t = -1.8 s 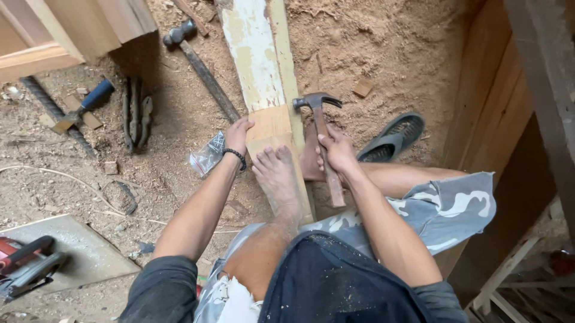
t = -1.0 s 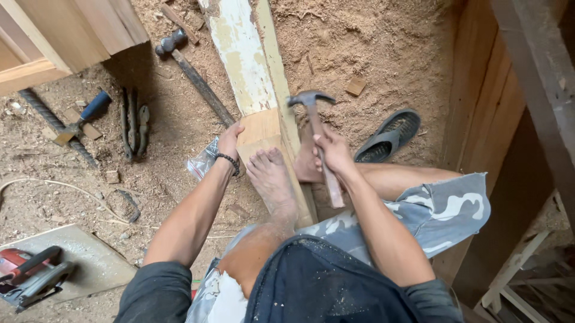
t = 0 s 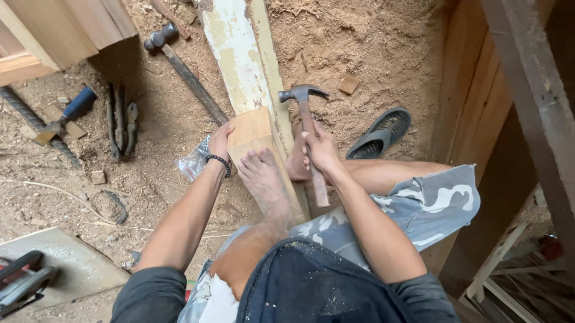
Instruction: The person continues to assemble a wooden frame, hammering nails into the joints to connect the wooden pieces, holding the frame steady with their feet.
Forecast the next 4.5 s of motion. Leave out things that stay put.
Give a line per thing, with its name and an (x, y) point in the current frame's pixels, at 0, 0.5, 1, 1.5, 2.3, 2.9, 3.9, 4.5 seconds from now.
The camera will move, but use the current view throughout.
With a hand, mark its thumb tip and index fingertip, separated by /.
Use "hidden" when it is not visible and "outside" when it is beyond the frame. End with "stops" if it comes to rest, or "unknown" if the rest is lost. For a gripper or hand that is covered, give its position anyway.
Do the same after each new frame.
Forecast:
claw hammer with wooden handle: (309, 131) (308, 139) (304, 145) (306, 142) (316, 129) (307, 139) (305, 137) (321, 123)
right hand: (306, 138)/(310, 125) (304, 147)/(309, 133) (297, 152)/(303, 140) (299, 149)/(307, 135) (309, 137)/(317, 121) (300, 145)/(308, 131) (301, 134)/(304, 122) (317, 121)/(326, 109)

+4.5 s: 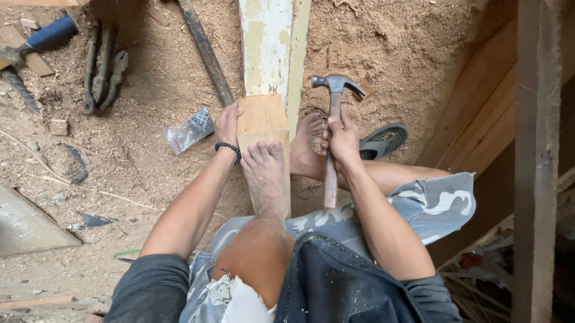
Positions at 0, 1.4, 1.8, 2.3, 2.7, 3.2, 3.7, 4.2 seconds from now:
claw hammer with wooden handle: (334, 127) (277, 79) (274, 90) (275, 92) (282, 95) (280, 69) (303, 85) (305, 115)
left hand: (242, 111)/(240, 103) (244, 113)/(244, 125) (246, 113)/(252, 120) (246, 114)/(253, 123) (248, 114)/(253, 122) (250, 115)/(255, 123) (246, 115)/(247, 117) (242, 112)/(234, 97)
right hand: (333, 124)/(342, 114) (270, 86)/(266, 81) (269, 103)/(263, 88) (270, 105)/(264, 95) (276, 108)/(269, 95) (268, 85)/(262, 73) (298, 100)/(294, 85) (294, 121)/(299, 111)

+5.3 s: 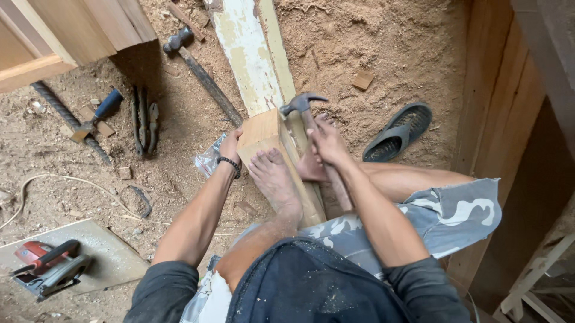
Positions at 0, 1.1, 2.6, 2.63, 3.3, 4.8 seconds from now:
claw hammer with wooden handle: (316, 139) (288, 77) (281, 34) (273, 70) (275, 49) (250, 79)
left hand: (245, 132)/(244, 138) (249, 128)/(255, 129) (244, 133)/(256, 138) (246, 132)/(256, 136) (250, 132)/(258, 133) (236, 134)/(252, 126)
right hand: (310, 137)/(311, 128) (282, 88)/(284, 74) (270, 24)/(263, 15) (272, 59)/(270, 51) (272, 65)/(269, 64) (241, 88)/(238, 83)

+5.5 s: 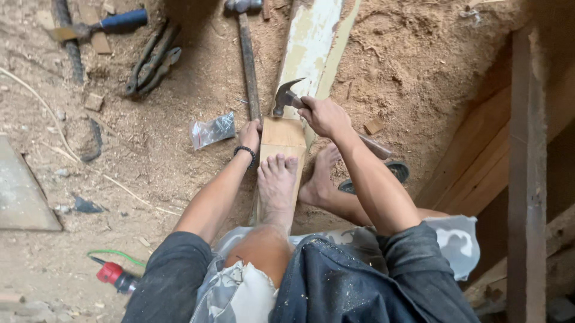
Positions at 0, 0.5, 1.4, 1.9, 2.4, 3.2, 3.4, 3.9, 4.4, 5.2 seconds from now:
claw hammer with wooden handle: (316, 115) (346, 115) (383, 197) (371, 162) (400, 176) (427, 263) (459, 291) (503, 288) outside outside
narrow rectangular wooden frame: (281, 161) (285, 165) (371, 147) (482, 127) (365, 156) (330, 234) (339, 162) (336, 184) (341, 188) (346, 155)
left hand: (260, 120)/(266, 129) (274, 131)/(267, 144) (362, 143)/(342, 127) (416, 164)/(406, 145) (327, 177)/(338, 141) (305, 291)/(314, 168) (358, 164)/(375, 108) (348, 181)/(361, 159) (348, 180)/(360, 171) (343, 140)/(374, 126)
right hand: (302, 117)/(301, 108) (333, 105)/(343, 93) (377, 191)/(387, 169) (368, 155)/(374, 142) (393, 177)/(411, 149) (402, 261)/(451, 259) (427, 277)/(482, 300) (483, 281)/(537, 311) outside outside

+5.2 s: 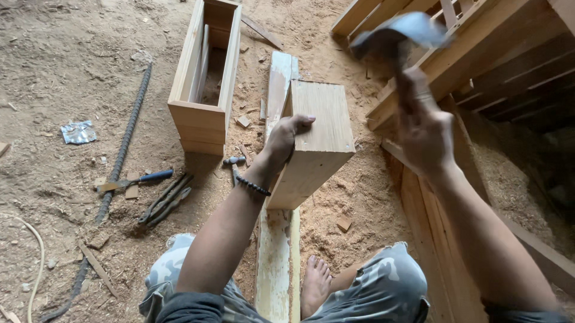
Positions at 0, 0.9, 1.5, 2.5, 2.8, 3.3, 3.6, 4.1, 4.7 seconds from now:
claw hammer with wooden handle: (406, 81) (362, 148) (440, 108) (425, 155) (408, 164) (375, 118) (349, 85) (396, 46) (376, 103)
left hand: (304, 124)/(317, 123) (311, 109)/(316, 114) (299, 108)/(313, 108) (308, 104)/(311, 111) (312, 102)/(312, 102) (310, 120)/(313, 124) (303, 121)/(312, 119) stops
right hand: (401, 102)/(399, 79) (369, 170)/(362, 138) (433, 140)/(429, 114) (435, 184)/(433, 149) (410, 186)/(415, 156) (382, 137)/(377, 103) (365, 105)/(351, 72) (402, 63)/(417, 17) (399, 119)/(389, 83)

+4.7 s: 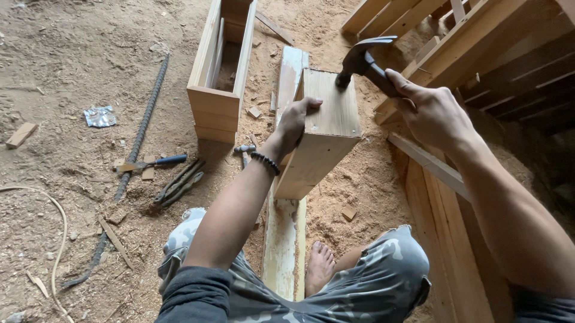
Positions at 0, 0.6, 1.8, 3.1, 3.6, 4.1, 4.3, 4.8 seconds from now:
claw hammer with wooden handle: (385, 83) (398, 70) (314, 218) stops
narrow rectangular wooden frame: (320, 133) (324, 132) (319, 134) (313, 100) (312, 102) (315, 102) (319, 103) (313, 136)
left hand: (314, 105)/(324, 105) (318, 103)/(328, 105) (325, 101)/(321, 97) (278, 133)/(280, 143) (269, 131)/(286, 149) (278, 131)/(280, 147) (280, 125)/(273, 136) (293, 182)/(289, 172)
right hand: (405, 101)/(397, 67) (406, 97)/(411, 57) (304, 207)/(319, 216) (329, 144)/(335, 135) (328, 153)/(339, 135) (325, 152)/(339, 134) (328, 151)/(336, 138) (322, 128)/(316, 131)

